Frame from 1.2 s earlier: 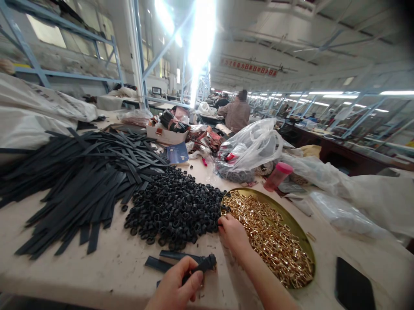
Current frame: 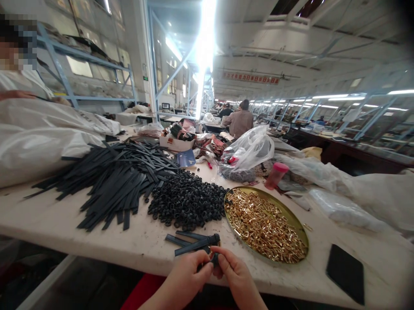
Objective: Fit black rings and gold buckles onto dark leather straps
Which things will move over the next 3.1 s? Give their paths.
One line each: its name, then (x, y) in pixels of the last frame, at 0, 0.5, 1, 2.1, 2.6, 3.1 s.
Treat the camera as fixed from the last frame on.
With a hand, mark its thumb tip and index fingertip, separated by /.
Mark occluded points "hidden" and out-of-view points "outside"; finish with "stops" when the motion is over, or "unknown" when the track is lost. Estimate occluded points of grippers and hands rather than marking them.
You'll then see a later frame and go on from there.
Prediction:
dark leather strap with gold buckle: (211, 259) (209, 252) (206, 254) (214, 281) (212, 286) (209, 277)
small black ring: (215, 257) (211, 251) (205, 254) (213, 280) (219, 281) hidden
left hand: (213, 264)/(216, 275) (207, 254)/(211, 264) (202, 259)/(202, 248) (212, 288)/(211, 285) (211, 290)/(211, 286) (208, 280)/(205, 300)
right hand: (221, 255)/(210, 251) (214, 247)/(209, 247) (216, 244)/(209, 255) (218, 265)/(217, 267) (213, 283)/(213, 287) (213, 273)/(210, 279)

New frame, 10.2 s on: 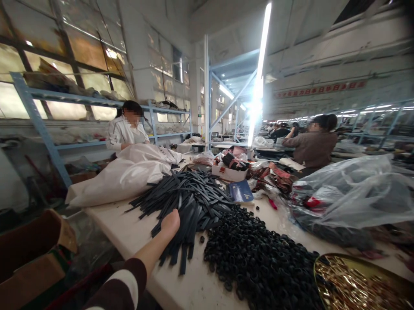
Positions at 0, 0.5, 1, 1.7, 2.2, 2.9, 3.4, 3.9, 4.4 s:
bunch of dark leather straps: (183, 215) (180, 197) (205, 226) hidden hidden hidden hidden hidden hidden
dark leather strap: hidden hidden hidden (201, 228) outside outside outside outside outside
small black ring: hidden hidden hidden hidden hidden hidden (309, 304) outside outside
left hand: (181, 216)/(178, 214) (190, 210)/(184, 208) (209, 229)/(203, 228) (208, 224)/(207, 232) outside outside outside outside outside

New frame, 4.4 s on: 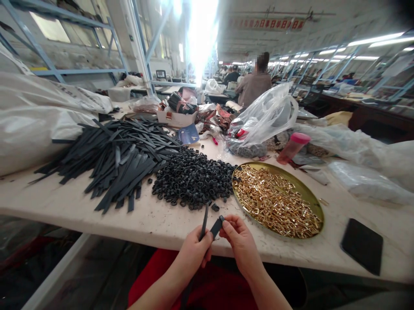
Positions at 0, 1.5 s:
dark leather strap: (207, 236) (208, 219)
small black ring: (221, 220) (216, 206)
left hand: (213, 233)/(211, 241) (211, 220)/(207, 229)
right hand: (224, 223)/(224, 221) (249, 205)/(250, 209)

